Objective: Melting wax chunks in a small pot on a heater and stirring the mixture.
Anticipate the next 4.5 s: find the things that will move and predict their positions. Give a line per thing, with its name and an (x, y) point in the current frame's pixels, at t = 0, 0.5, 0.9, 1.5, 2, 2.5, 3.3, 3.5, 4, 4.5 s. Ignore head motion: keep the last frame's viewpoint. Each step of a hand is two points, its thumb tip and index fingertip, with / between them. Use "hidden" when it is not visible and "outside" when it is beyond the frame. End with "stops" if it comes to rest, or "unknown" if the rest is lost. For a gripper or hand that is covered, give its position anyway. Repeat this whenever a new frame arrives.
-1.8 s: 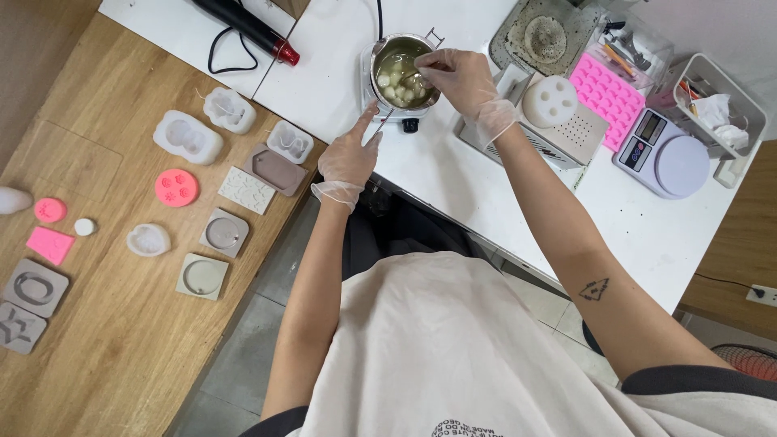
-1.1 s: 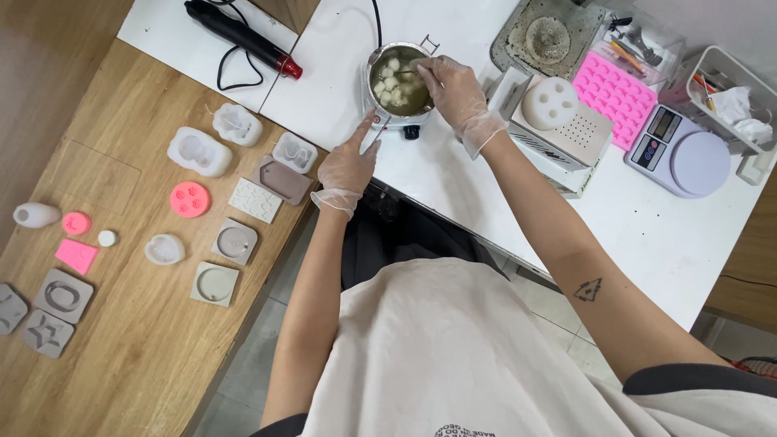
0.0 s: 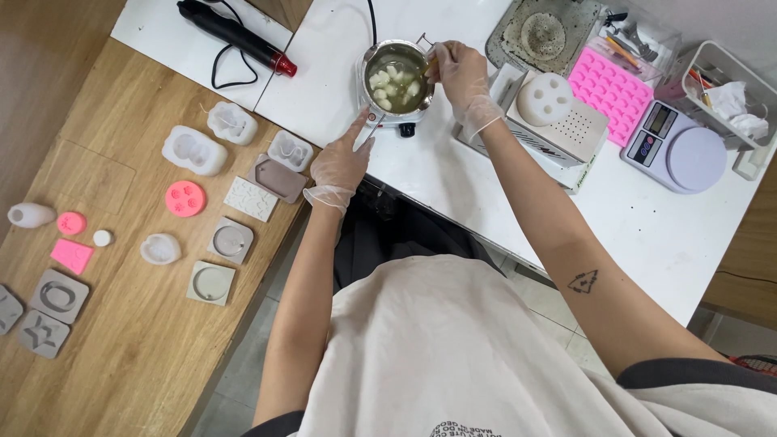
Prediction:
gold stirring spoon: (427, 70) (426, 69) (418, 75) (424, 65) (427, 79) (419, 77) (427, 69) (420, 74) (415, 77) (420, 86)
right hand: (435, 51)/(426, 58) (433, 47)/(424, 55) (425, 52)/(416, 54) (426, 46)/(418, 49) (432, 51)/(424, 58) (433, 55)/(423, 63) (430, 49)/(422, 56) (428, 52)/(421, 60) (426, 54)/(418, 65) (431, 68)/(422, 77)

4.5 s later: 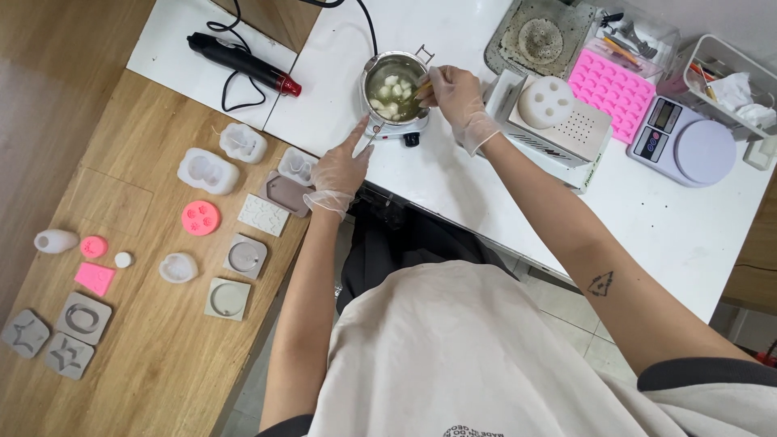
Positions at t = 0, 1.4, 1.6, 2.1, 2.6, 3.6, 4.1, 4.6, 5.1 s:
gold stirring spoon: (421, 90) (409, 79) (416, 86) (423, 88) (417, 83) (420, 90) stops
left hand: (371, 148)/(364, 117) (370, 150)/(363, 117) (369, 149)/(362, 117) (369, 150)/(362, 119) (369, 150)/(362, 119) (365, 168)/(333, 118) (354, 197)/(317, 157) (355, 202)/(318, 167) (356, 215)/(332, 197)
right hand: (430, 72)/(422, 81) (417, 81)/(411, 74) (423, 82)/(423, 85) (428, 78)/(421, 80) (434, 69)/(427, 75) (400, 150)/(413, 145) (397, 152)/(408, 148) stops

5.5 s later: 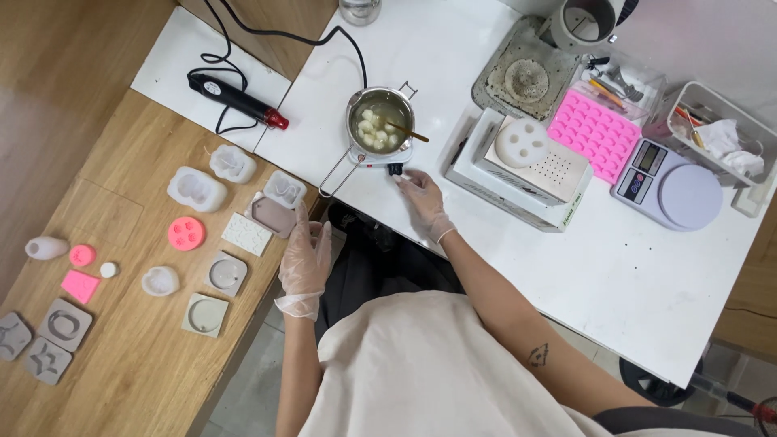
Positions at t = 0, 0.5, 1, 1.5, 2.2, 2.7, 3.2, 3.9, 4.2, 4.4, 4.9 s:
small square white silicone mold: (284, 189) (284, 189) (284, 189) (284, 189) (284, 189) (284, 189) (294, 170) (325, 188) (426, 220) (484, 229) (565, 174)
left hand: (328, 229)/(299, 204) (333, 208)/(299, 183) (306, 204)/(284, 188) (298, 208)/(287, 192) (288, 219)/(285, 205) (291, 218)/(253, 202) (317, 185)/(270, 159) (351, 213)/(287, 156) (435, 246)/(408, 173) (485, 257)/(477, 181) (448, 255)/(431, 185)
right hand: (393, 178)/(404, 175) (397, 184)/(403, 180) (401, 186)/(403, 184) (403, 188)/(407, 188) (426, 174)/(429, 174) (429, 166)/(426, 161) (407, 171)/(405, 162) (375, 187)/(374, 165) (445, 230)/(444, 212) (494, 242)/(494, 230) (573, 185)/(574, 182)

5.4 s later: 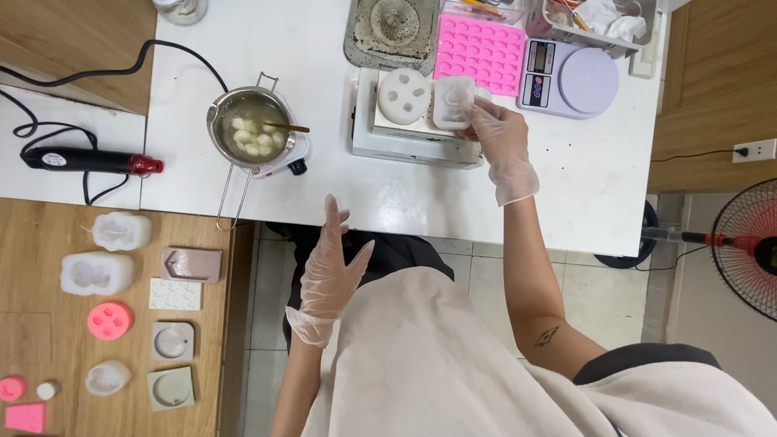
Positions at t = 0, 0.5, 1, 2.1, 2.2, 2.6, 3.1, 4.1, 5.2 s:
gold stirring spoon: (287, 126) (287, 126) (287, 126) (267, 107) (265, 110) (285, 125) (297, 112) (277, 128) (292, 125)
small square white silicone mold: (454, 102) (460, 103) (461, 88) stops
left hand: (371, 246)/(325, 195) (359, 251)/(312, 205) (288, 237)/(261, 214) (248, 246)/(224, 249) (245, 246)/(219, 248) (235, 244)/(213, 240) (242, 202)/(197, 176) (256, 194)/(241, 165) (234, 206)/(193, 185)
right hand: (463, 112)/(469, 106) (467, 115)/(474, 109) (410, 118)/(404, 102) (270, 86)/(261, 89) (266, 85)/(258, 90) (293, 84)/(288, 103) (304, 78)/(297, 97) (288, 129)/(289, 130) (366, 11)/(348, 14)

